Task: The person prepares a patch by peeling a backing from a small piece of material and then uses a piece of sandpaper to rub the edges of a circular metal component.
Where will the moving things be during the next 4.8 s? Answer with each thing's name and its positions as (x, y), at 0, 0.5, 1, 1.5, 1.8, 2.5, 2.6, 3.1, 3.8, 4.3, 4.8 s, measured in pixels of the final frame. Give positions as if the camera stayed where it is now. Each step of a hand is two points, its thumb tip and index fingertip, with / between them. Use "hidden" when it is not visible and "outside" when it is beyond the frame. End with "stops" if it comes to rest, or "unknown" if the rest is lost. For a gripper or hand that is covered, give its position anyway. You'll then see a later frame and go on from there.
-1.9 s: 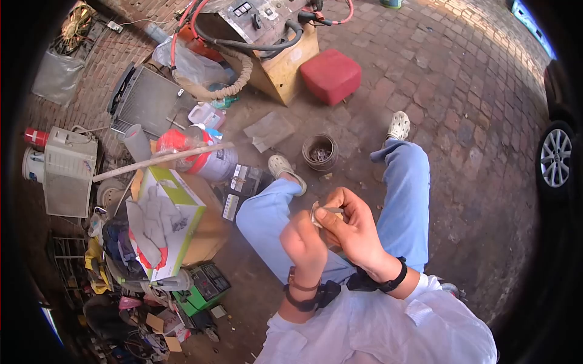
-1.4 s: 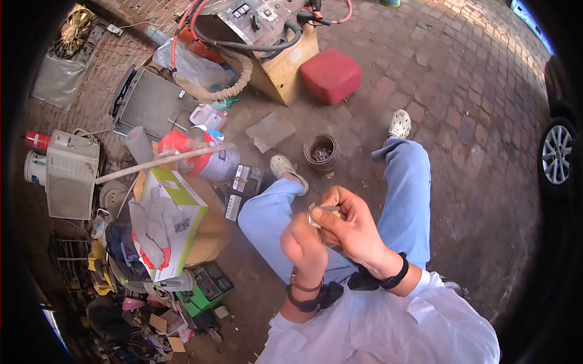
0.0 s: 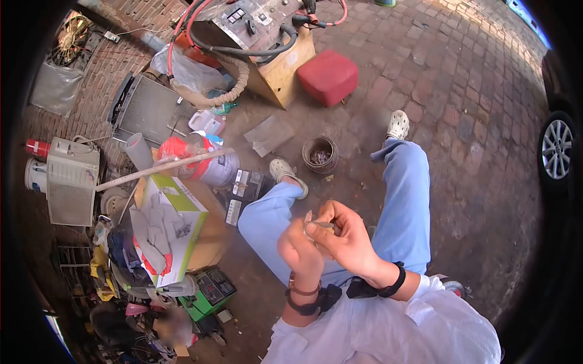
folded piece of sandpaper: (323, 226) (324, 228) (321, 228) (323, 221) (324, 216) (325, 222) (328, 210) (325, 212) (329, 205) (330, 203) (334, 205)
small circular metal component: (307, 227) (307, 225) (307, 221) (306, 224) (306, 222) (308, 219) (310, 221) (308, 223) (313, 212) (314, 210) (314, 207)
left hand: (296, 221)/(309, 234) (292, 222)/(307, 237) (292, 219)/(306, 235) (292, 221)/(305, 235) (293, 223)/(308, 232) (297, 222)/(312, 234) (299, 224)/(314, 236) (298, 225)/(313, 234) (291, 212)/(309, 231) (309, 214)/(319, 227) (309, 212)/(321, 223)
right hand: (311, 220)/(326, 224) (310, 226)/(325, 228) (306, 227)/(319, 226) (310, 221)/(324, 223) (312, 217)/(324, 222) (313, 218)/(327, 222) (314, 211)/(329, 213) (312, 212)/(327, 214) (321, 203)/(323, 207) (321, 198)/(320, 204) (321, 197)/(323, 205)

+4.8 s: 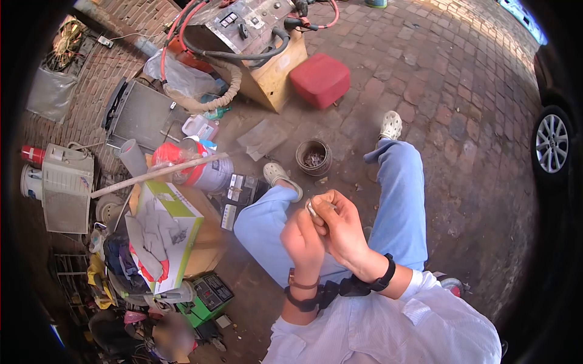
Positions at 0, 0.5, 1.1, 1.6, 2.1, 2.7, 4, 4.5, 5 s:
folded piece of sandpaper: (330, 206) (319, 205) (348, 207) (329, 219) (324, 204) (319, 212) (327, 217) (322, 209) (345, 193)
small circular metal component: (310, 208) (312, 206) (314, 214) (308, 216) (286, 221) (298, 211) (309, 214) (307, 212) (306, 210)
left hand: (305, 213)/(317, 224) (303, 211)/(317, 222) (305, 217)/(315, 238) (298, 219)/(310, 240) (272, 219)/(290, 238) (287, 208)/(301, 229) (298, 217)/(309, 232) (303, 211)/(314, 232) (295, 211)/(308, 232)
right hand: (317, 199)/(319, 206) (325, 194)/(323, 204) (338, 213)/(343, 205) (327, 216)/(320, 214) (328, 202)/(314, 198) (318, 208)/(305, 204) (327, 211)/(318, 207) (321, 210)/(311, 205) (337, 195)/(337, 192)

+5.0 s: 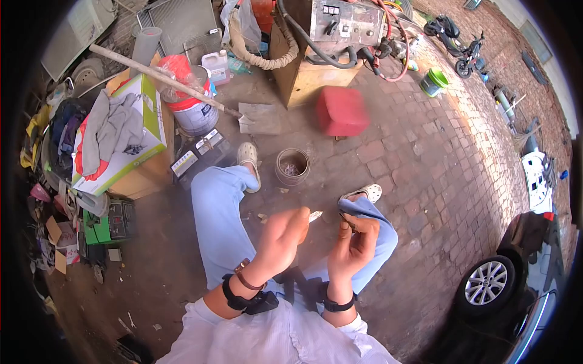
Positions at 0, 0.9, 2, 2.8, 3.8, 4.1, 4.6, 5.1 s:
folded piece of sandpaper: (349, 222) (344, 220) (336, 225) (340, 232) (328, 241) (348, 233) (336, 234) (359, 237)
small circular metal component: (314, 217) (322, 221) (319, 222) (324, 220) (322, 229) (319, 220) (325, 224) (331, 229)
left hand: (306, 212)/(301, 236) (313, 220)/(308, 239) (318, 223)/(308, 237) (309, 209)/(307, 241) (315, 229)/(311, 246) (307, 213)/(302, 241) (321, 226)/(314, 241) (321, 222)/(313, 248)
right hand: (340, 220)/(344, 218) (334, 223)/(340, 219) (329, 221)/(336, 223) (329, 231)/(337, 231) (327, 239)/(334, 234) (341, 226)/(348, 225) (333, 230)/(341, 230) (351, 230)/(359, 234)

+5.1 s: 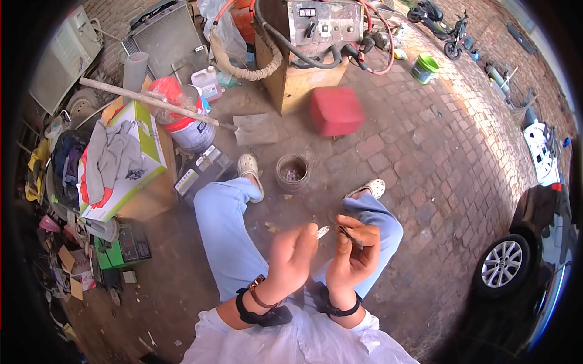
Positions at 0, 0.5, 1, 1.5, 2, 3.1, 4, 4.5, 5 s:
folded piece of sandpaper: (350, 237) (338, 235) (349, 225) (339, 226) (351, 233) (324, 241) (333, 243) (351, 221) (325, 227)
small circular metal component: (322, 232) (321, 230) (319, 229) (322, 229) (321, 236) (311, 232) (314, 234) (305, 221) (309, 224)
left hand: (310, 226)/(306, 252) (311, 224)/(322, 238) (313, 222)/(327, 228) (320, 232)/(320, 237) (309, 231)/(307, 256) (302, 227)/(300, 246) (310, 228)/(303, 243) (295, 220)/(295, 241) (304, 225)/(305, 241)
right hand: (342, 231)/(350, 234) (327, 231)/(338, 235) (340, 224)/(344, 229) (331, 225)/(339, 231) (347, 235)/(346, 234) (318, 237)/(325, 237) (328, 240)/(332, 232) (347, 221)/(345, 220) (323, 225)/(319, 223)

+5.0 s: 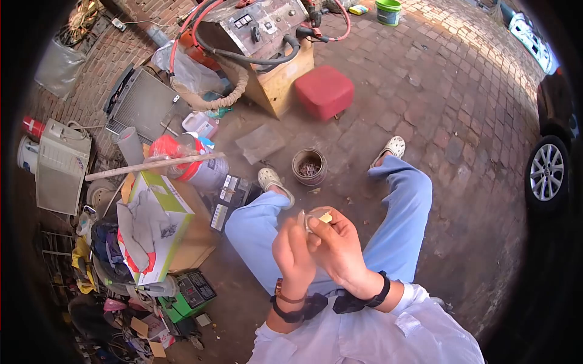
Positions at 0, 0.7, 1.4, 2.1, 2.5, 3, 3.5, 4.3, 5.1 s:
folded piece of sandpaper: (320, 217) (326, 222) (329, 231) (332, 225) (333, 227) stops
small circular metal component: (302, 220) (308, 223) (309, 234) (312, 231) stops
left hand: (296, 224)/(307, 237) (305, 231)/(312, 234) (310, 240)/(314, 239) (315, 239)/(312, 240) (316, 238)/(312, 239) (307, 234)/(314, 236) (314, 239)/(313, 242) (318, 238)/(315, 242) (313, 235)/(314, 241)
right hand: (315, 217)/(314, 216) (320, 218)/(316, 222) (317, 231)/(318, 236) (324, 226)/(324, 230) stops

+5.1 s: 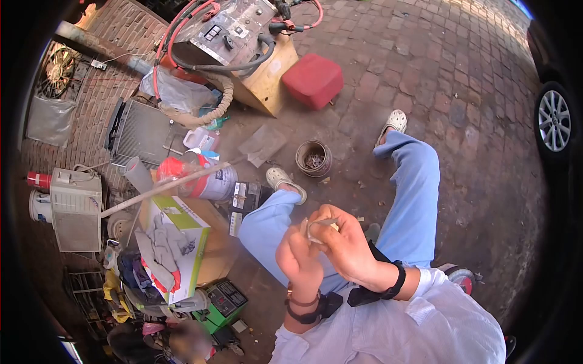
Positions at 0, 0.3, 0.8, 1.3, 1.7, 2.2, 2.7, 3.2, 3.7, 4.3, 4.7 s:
folded piece of sandpaper: (326, 224) (328, 225) (327, 227) (329, 225) (329, 222) (327, 226) (327, 227) (329, 224) (330, 227) (336, 208) (324, 233)
left hand: (306, 233)/(309, 239) (303, 234)/(310, 240) (305, 235)/(309, 242) (310, 236)/(308, 244) (302, 234)/(312, 246) (305, 234)/(312, 245) (300, 232)/(308, 246) (301, 231)/(309, 247) (300, 233)/(312, 248) (293, 225)/(301, 251) (304, 232)/(312, 247)
right hand: (315, 227)/(316, 231) (315, 227)/(317, 232) (315, 230)/(315, 234) (317, 227)/(317, 231) (316, 224)/(316, 225) (313, 228)/(317, 228) (313, 230)/(317, 229) (313, 229)/(327, 230) (315, 230)/(329, 229) (326, 217)/(332, 206) (321, 232)/(321, 227)

